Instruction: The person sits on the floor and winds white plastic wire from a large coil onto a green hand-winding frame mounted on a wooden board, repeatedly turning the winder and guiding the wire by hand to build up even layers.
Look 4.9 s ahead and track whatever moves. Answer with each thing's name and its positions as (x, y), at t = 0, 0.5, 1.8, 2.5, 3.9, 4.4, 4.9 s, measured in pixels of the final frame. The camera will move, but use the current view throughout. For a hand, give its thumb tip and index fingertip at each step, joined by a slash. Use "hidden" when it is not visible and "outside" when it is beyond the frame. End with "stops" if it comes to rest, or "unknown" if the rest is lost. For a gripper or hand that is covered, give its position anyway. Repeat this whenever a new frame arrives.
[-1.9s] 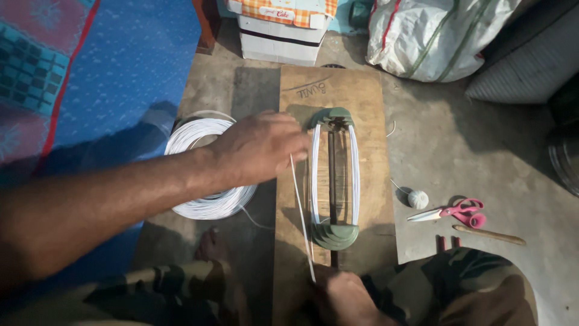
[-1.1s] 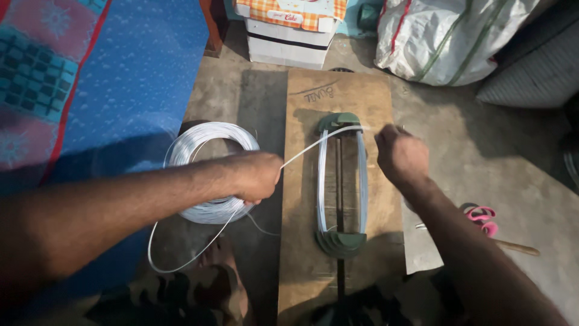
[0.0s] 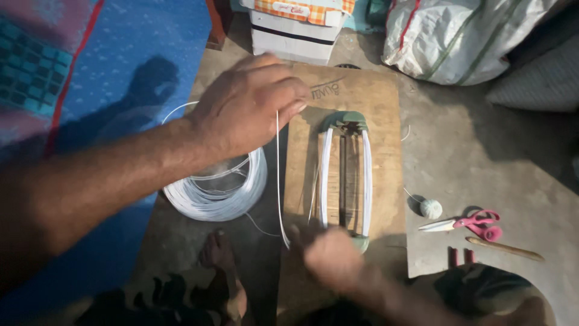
white plastic wire strand: (279, 181) (320, 202) (353, 122) (273, 133) (297, 119) (275, 196) (332, 152)
left hand: (300, 105)/(298, 97) (306, 131)/(297, 148) (297, 124)/(295, 117) (271, 65)/(271, 51) (275, 77)/(279, 72) (287, 84)/(280, 81) (282, 197)/(269, 195)
right hand: (316, 254)/(303, 234) (345, 290)/(341, 276) (392, 135)/(397, 138) (314, 192)/(317, 193) (329, 105)/(336, 102) (324, 304)/(313, 280) (400, 179)/(404, 183)

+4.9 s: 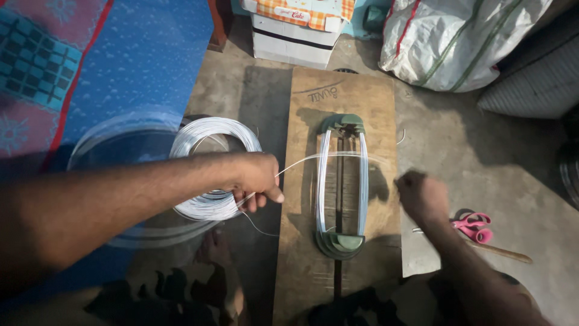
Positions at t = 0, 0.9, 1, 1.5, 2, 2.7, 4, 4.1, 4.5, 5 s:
white plastic wire strand: (330, 154) (266, 128) (264, 163) (345, 165) (331, 116) (298, 128) (344, 189) (340, 186) (310, 158) (359, 108)
left hand: (281, 196)/(268, 194) (269, 66)/(263, 62) (280, 73)/(274, 69) (292, 179)/(274, 184) (264, 150)/(271, 147) (284, 103)/(289, 102) (316, 186)/(311, 180) (298, 191)/(291, 187) (237, 126)/(239, 125) (292, 68)/(284, 68)
right hand: (396, 182)/(399, 186) (313, 202)/(317, 203) (318, 258)/(316, 252) (370, 240)/(371, 242) (379, 128)/(383, 130) (313, 153)/(317, 150) (366, 221)/(368, 226) (368, 214)/(371, 219) (372, 209)/(375, 213) (400, 181)/(401, 185)

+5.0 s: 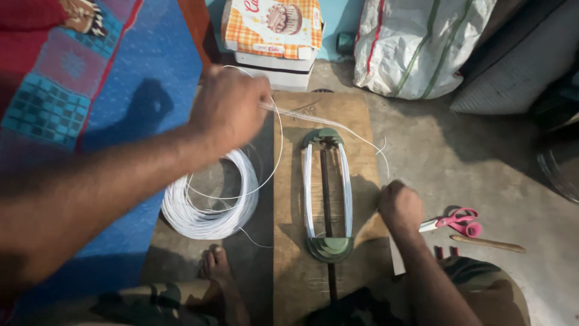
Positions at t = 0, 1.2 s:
white plastic wire strand: (335, 125) (277, 199)
left hand: (269, 99)/(262, 99) (270, 159)/(271, 159)
right hand: (386, 188)/(388, 191) (315, 239)/(312, 235)

